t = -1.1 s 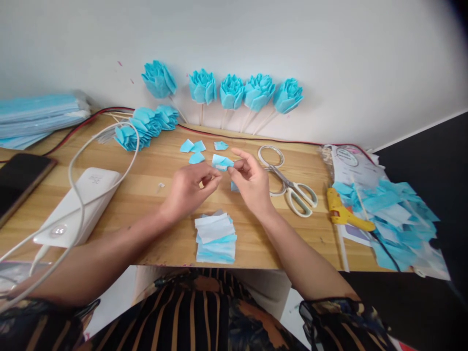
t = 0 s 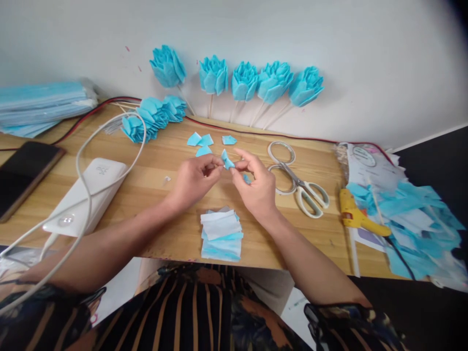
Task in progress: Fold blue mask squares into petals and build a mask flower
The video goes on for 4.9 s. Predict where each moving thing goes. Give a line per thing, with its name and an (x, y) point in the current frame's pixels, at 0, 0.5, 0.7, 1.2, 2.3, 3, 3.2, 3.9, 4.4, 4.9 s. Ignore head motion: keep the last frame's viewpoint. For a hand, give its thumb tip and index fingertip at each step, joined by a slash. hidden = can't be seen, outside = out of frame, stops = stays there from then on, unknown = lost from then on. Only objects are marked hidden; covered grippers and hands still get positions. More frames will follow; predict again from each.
left hand: (220, 168)/(223, 171) (222, 163)/(218, 166) (223, 158)/(216, 159) (227, 171)/(219, 176) (230, 168)/(222, 173) (223, 166)/(216, 172) (225, 167)/(220, 172) (227, 168)/(223, 172) stops
right hand: (233, 170)/(230, 151) (235, 166)/(235, 147) (235, 166)/(234, 146) (226, 171)/(227, 151) (235, 166)/(232, 148) (234, 166)/(230, 169) (231, 166)/(227, 169) (231, 168)/(226, 173) stops

